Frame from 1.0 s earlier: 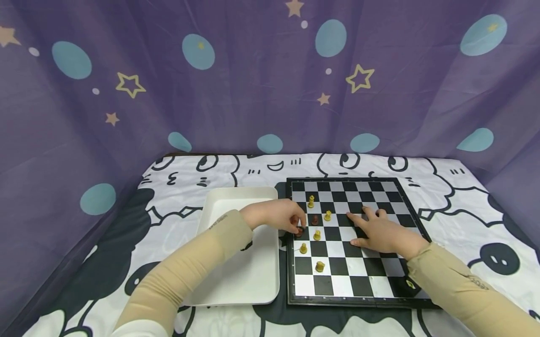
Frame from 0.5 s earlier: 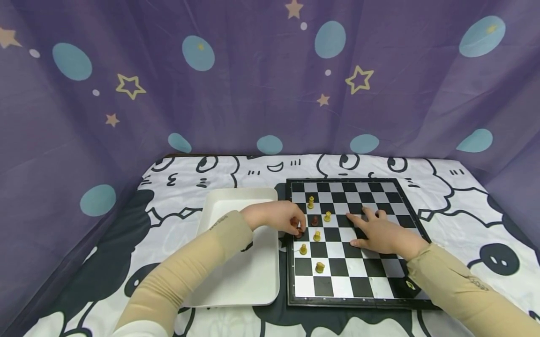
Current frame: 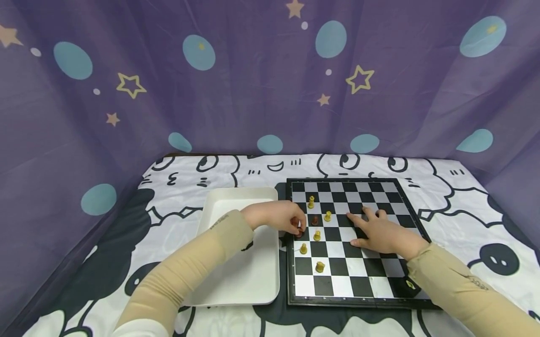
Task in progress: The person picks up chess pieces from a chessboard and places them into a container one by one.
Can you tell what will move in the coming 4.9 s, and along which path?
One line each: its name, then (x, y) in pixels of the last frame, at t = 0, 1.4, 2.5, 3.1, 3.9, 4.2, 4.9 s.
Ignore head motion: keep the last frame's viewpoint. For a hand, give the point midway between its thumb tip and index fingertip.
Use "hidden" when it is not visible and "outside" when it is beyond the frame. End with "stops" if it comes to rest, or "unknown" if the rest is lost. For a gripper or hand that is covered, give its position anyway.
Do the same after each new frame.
dark brown chess piece: (300, 230) (285, 222) (258, 216) stops
left hand: (295, 233) (278, 220) (252, 215) (251, 218) (250, 219) (250, 220) (250, 215)

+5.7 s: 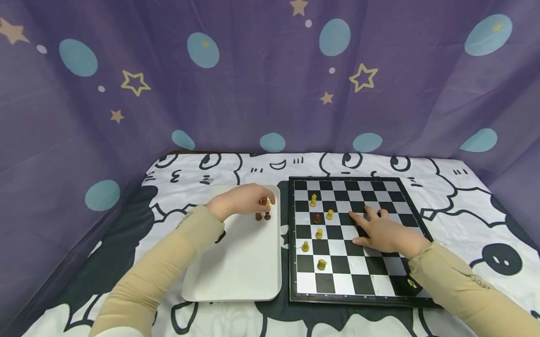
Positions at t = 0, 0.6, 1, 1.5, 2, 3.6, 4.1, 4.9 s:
left hand: (266, 207) (284, 204) (293, 203) (302, 203) (306, 199) (308, 197) (306, 198) (305, 202)

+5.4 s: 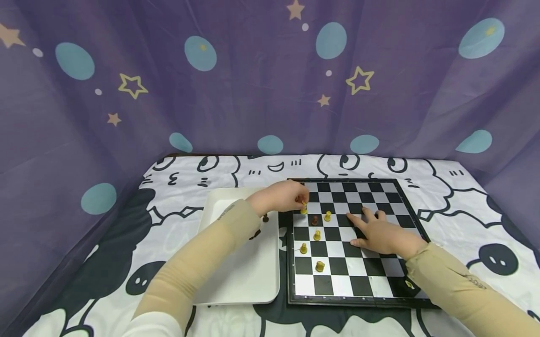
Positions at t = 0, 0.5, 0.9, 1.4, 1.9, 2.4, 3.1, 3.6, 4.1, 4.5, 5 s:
tall yellow chess piece: (304, 210) (298, 209) (289, 208) (267, 206) (251, 206) (246, 208) stops
left hand: (298, 206) (294, 207) (283, 205) (261, 203) (245, 203) (240, 205) (240, 207) (241, 206) (241, 201) (244, 198) (253, 197)

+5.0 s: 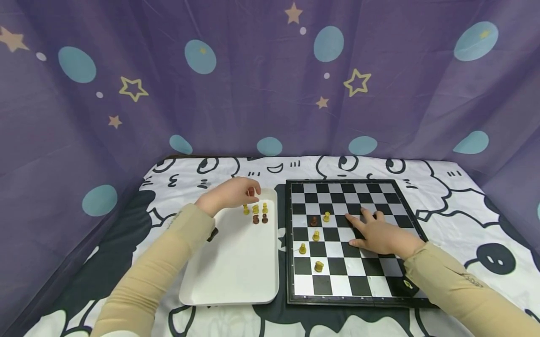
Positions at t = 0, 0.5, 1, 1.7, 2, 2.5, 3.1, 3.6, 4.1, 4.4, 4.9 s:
left hand: (252, 198) (268, 199) (287, 203) (307, 215) (308, 218) (310, 222) (310, 222) (309, 223) (309, 222) (308, 221) (304, 220)

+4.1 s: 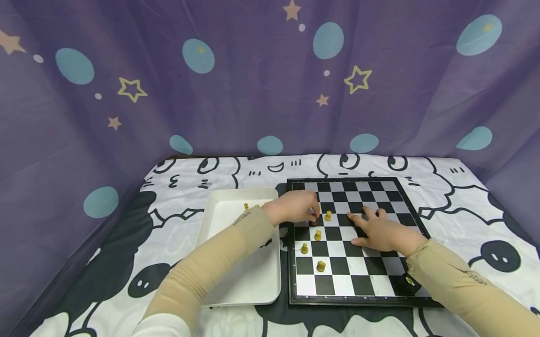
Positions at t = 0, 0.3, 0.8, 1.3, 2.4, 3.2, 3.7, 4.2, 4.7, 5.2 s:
dark brown chess piece: (315, 221) (313, 221) (310, 221) (304, 220) (280, 220) (250, 220) (248, 222) stops
left hand: (310, 222) (309, 220) (306, 219) (300, 221) (275, 221) (246, 219) (242, 222) stops

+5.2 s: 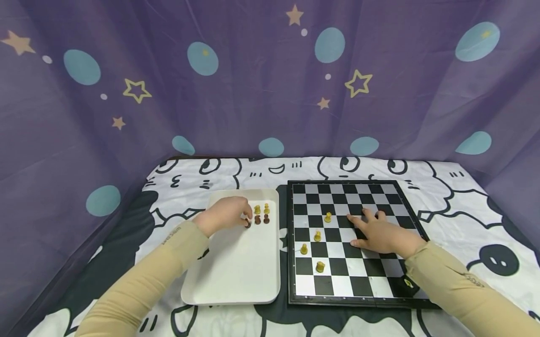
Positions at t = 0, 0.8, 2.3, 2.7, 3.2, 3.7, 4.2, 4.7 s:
left hand: (242, 223) (249, 215) (292, 237) (298, 244) (298, 247) stops

